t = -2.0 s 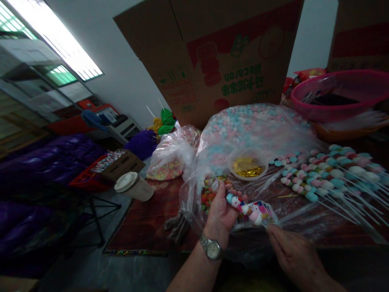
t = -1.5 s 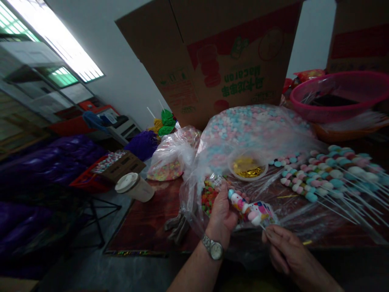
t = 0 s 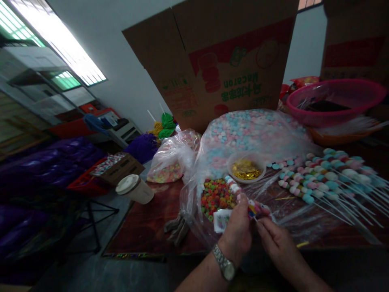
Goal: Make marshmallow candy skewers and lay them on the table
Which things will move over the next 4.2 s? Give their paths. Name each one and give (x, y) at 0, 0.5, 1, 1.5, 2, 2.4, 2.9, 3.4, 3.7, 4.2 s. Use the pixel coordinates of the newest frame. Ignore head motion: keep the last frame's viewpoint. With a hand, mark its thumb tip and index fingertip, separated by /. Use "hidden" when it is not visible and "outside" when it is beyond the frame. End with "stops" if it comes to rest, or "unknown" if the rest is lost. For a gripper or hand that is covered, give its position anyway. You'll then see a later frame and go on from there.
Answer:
marshmallow skewer in printed wrapper: (239, 195) (245, 189) (244, 222) (235, 247) (255, 241) (221, 215) (237, 224) (238, 227) (243, 239) (239, 241)
gold twist tie: hidden hidden hidden hidden hidden hidden (256, 211) (247, 207) (247, 209) (245, 211)
left hand: (243, 192)/(256, 205) (247, 215)/(244, 197) (252, 215)/(257, 223) (249, 226)/(250, 235) (248, 239)/(250, 237) (222, 205)/(224, 211) (241, 203)/(242, 203) (244, 208)/(244, 212) (246, 212)/(249, 225) (247, 219)/(246, 223)
right hand: (257, 223)/(255, 234) (268, 214)/(273, 228) (267, 208)/(264, 191) (253, 211)/(250, 214) (252, 239)/(265, 256) (241, 171)/(245, 170) (254, 215)/(260, 222) (253, 209)/(250, 213) (246, 212)/(237, 193) (249, 222)/(240, 211)

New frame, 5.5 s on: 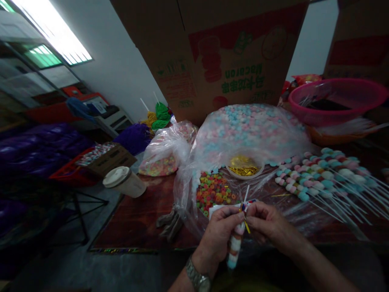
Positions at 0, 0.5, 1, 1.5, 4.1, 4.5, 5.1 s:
marshmallow skewer in printed wrapper: (236, 242) (236, 244) (235, 244) (237, 243) (367, 213) hidden hidden
gold twist tie: (246, 223) (247, 226) (244, 225) (243, 213) hidden hidden hidden
left hand: (246, 214)/(244, 216) (246, 218)/(243, 221) (245, 216)/(241, 218) (247, 215)/(241, 218) (269, 235)/(264, 243) (249, 211)/(246, 197) (242, 213)/(237, 191)
right hand: (246, 214)/(251, 221) (245, 213)/(240, 218) (249, 222)/(244, 226) (241, 223)/(244, 232) (359, 234)/(355, 224) (334, 231)/(334, 223) (272, 194)/(268, 186)

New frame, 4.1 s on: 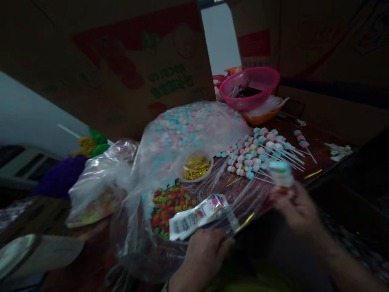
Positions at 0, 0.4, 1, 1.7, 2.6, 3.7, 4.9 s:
pastel marshmallow skewer: hidden hidden hidden hidden hidden (224, 221) (208, 248)
printed clear candy wrapper: hidden (208, 212) (203, 213) (205, 225) (196, 218) (209, 231) (211, 245)
left hand: (225, 233)/(224, 243) (209, 215)/(205, 202) (203, 221)/(193, 201) (206, 235)/(203, 210) (191, 224)/(197, 224) (225, 244)/(214, 225) (229, 281)/(235, 223)
right hand: (280, 199)/(278, 190) (272, 201)/(271, 193) (221, 191)/(217, 185) (219, 229)/(226, 238) (257, 166)/(254, 169) (249, 208)/(241, 213) (236, 227)/(232, 231)

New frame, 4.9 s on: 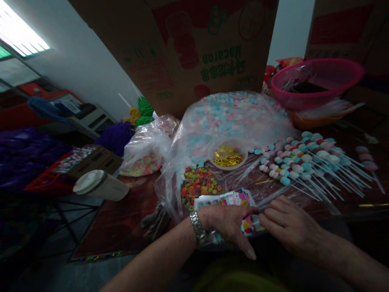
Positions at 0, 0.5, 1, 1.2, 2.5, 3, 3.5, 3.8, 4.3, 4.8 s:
pastel marshmallow skewer: (234, 230) (237, 191) (210, 190) (207, 192) (223, 226) (227, 216) (218, 234) (210, 229) (195, 221) (203, 220)
printed clear candy wrapper: (237, 229) (242, 195) (215, 197) (211, 196) (226, 218) (229, 211) (221, 231) (211, 226) (195, 218) (202, 217)
left hand: (257, 267)/(264, 219) (225, 190)/(210, 175) (218, 183)/(221, 198) (217, 188)/(226, 203) (231, 213)/(236, 217) (231, 216)/(233, 222) unknown
right hand: (268, 222)/(261, 224) (259, 208)/(257, 216) (230, 222)/(229, 232) (226, 218)/(224, 227) (232, 208)/(233, 211) (234, 204)/(234, 213) (237, 229)/(232, 226) (235, 242)/(239, 251) (222, 157)/(224, 155) unknown

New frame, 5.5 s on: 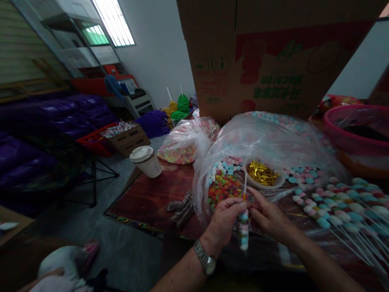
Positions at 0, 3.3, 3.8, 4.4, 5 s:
printed clear candy wrapper: hidden (259, 216) (254, 215) (290, 234) (277, 214)
left hand: (248, 204)/(248, 207) (261, 223)/(259, 208) (252, 222)/(252, 200) (285, 237)/(284, 241) (275, 214)/(271, 225)
right hand: (247, 208)/(242, 189) outside (269, 208)/(268, 212) (301, 239)/(304, 248) (328, 213)/(326, 223)

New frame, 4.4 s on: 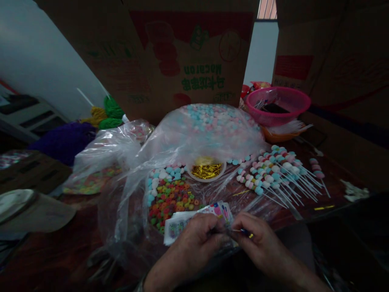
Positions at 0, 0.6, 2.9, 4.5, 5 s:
printed clear candy wrapper: (228, 230) (218, 212) (200, 207) (202, 217) (200, 218)
left hand: (223, 236)/(223, 241) (213, 215)/(214, 227) (195, 208)/(193, 219) (198, 214)/(194, 218) (196, 219)/(192, 220)
right hand: (235, 232)/(237, 240) (260, 188)/(261, 197) (256, 150)/(259, 148) unknown

